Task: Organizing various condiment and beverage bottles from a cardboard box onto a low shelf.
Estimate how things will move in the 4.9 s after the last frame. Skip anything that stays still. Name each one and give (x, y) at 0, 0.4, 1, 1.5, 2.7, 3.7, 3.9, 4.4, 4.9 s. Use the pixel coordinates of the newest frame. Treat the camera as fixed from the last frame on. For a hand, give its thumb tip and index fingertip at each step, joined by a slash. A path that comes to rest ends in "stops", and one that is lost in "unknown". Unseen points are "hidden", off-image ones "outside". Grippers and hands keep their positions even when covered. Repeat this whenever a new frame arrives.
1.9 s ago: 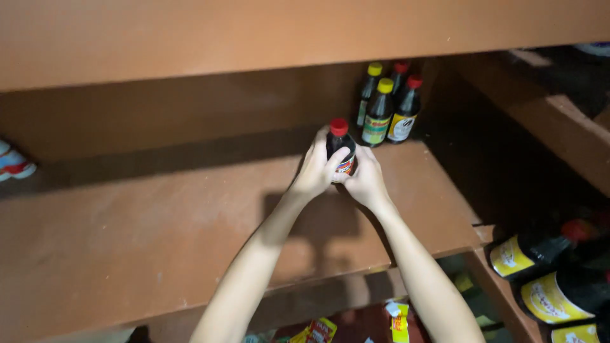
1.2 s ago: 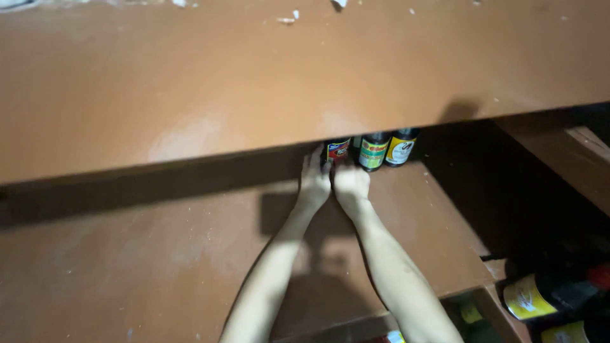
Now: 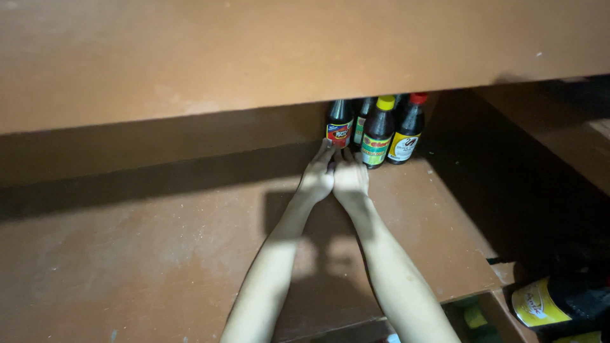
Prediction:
small red-capped soy sauce bottle with red label: hidden hidden outside outside outside (342, 180) (343, 158) (347, 146) (347, 133)
left hand: (332, 163)/(333, 145) (320, 165)/(323, 154) outside outside outside (332, 217)/(322, 188) (335, 185)/(331, 164) (337, 175)/(331, 153) (334, 178)/(321, 148)
right hand: (336, 165)/(338, 148) (327, 163)/(328, 155) outside/(109, 326) outside outside (333, 211)/(358, 179) (338, 184)/(358, 163) (347, 161)/(355, 155) (352, 159)/(356, 152)

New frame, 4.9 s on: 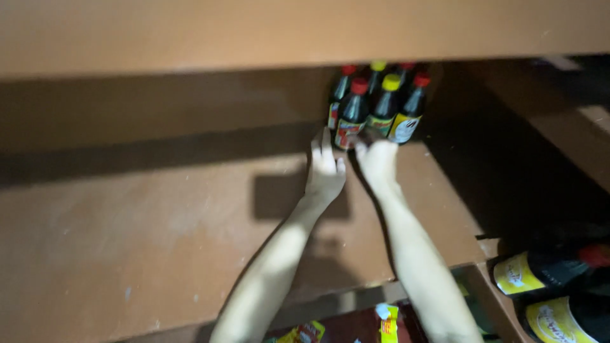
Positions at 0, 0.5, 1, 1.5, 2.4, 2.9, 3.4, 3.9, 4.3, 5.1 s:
left hand: (339, 160)/(327, 131) (329, 167)/(320, 133) (324, 172)/(318, 143) (324, 179)/(315, 146) (325, 182)/(318, 153) (317, 198)/(324, 167) outside/(212, 326) outside unknown
right hand: (356, 141)/(360, 135) (346, 147)/(352, 148) (324, 159)/(336, 161) (324, 166)/(334, 159) (327, 167)/(333, 161) (323, 165)/(331, 160) (253, 277)/(253, 264) outside outside outside

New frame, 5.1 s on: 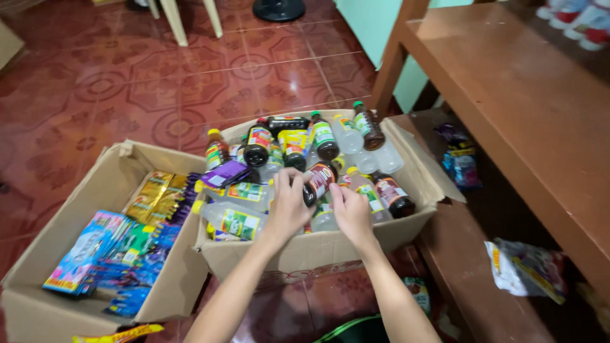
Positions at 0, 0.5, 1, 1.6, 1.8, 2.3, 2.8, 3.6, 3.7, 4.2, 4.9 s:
yellow-capped fish sauce bottle with maroon label: (319, 179) (467, 202) outside outside outside hidden hidden hidden hidden hidden hidden
left hand: (313, 202)/(310, 174) (442, 246)/(433, 222) outside outside outside outside outside outside outside outside outside
right hand: (334, 186)/(336, 196) (442, 228)/(471, 202) outside outside outside outside outside outside outside outside outside

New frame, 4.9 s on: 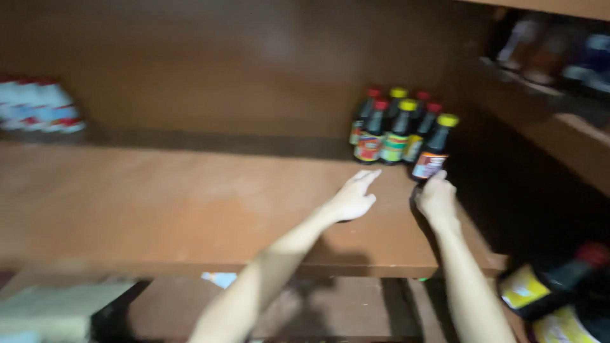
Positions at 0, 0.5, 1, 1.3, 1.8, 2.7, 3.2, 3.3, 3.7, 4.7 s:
larger red-capped soy sauce bottle with red label: hidden outside outside outside outside outside (248, 280) (299, 250) (372, 204) (389, 169)
left hand: (369, 194)/(377, 168) outside/(57, 305) outside outside unknown
right hand: (418, 187)/(433, 177) (148, 290)/(154, 267) outside outside outside outside outside/(245, 273) (289, 296)/(307, 236) (367, 225)/(382, 188) (392, 195)/(398, 180)

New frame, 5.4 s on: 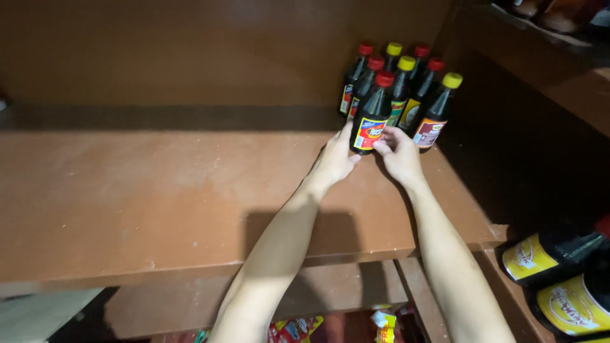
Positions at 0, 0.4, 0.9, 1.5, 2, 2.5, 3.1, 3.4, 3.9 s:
left hand: (359, 157)/(351, 115) (359, 159)/(352, 117) (349, 157)/(336, 119) outside outside outside outside outside outside
right hand: (375, 143)/(380, 129) (372, 146)/(382, 127) (377, 143)/(387, 136) (99, 311)/(93, 299) outside outside outside outside outside

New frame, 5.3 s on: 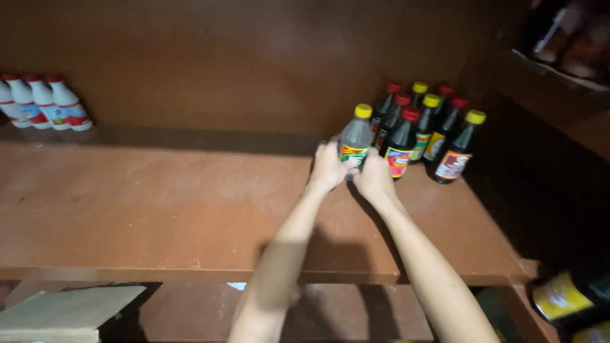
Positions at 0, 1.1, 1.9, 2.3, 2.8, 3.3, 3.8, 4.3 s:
clear yellow-capped vinegar bottle with green label: (356, 140) (358, 118) (355, 116) (355, 117) (355, 117) (355, 117) (355, 117) hidden
left hand: (356, 164)/(344, 134) (344, 141)/(348, 137) (345, 146)/(344, 137) (340, 152)/(342, 140) (340, 152)/(342, 138) (314, 159)/(313, 134) (10, 298)/outside outside
right hand: (354, 169)/(368, 153) (353, 155)/(352, 158) (345, 160)/(346, 151) (342, 162)/(342, 155) (345, 158)/(346, 143) (340, 154)/(339, 150) (129, 247)/(119, 239) outside

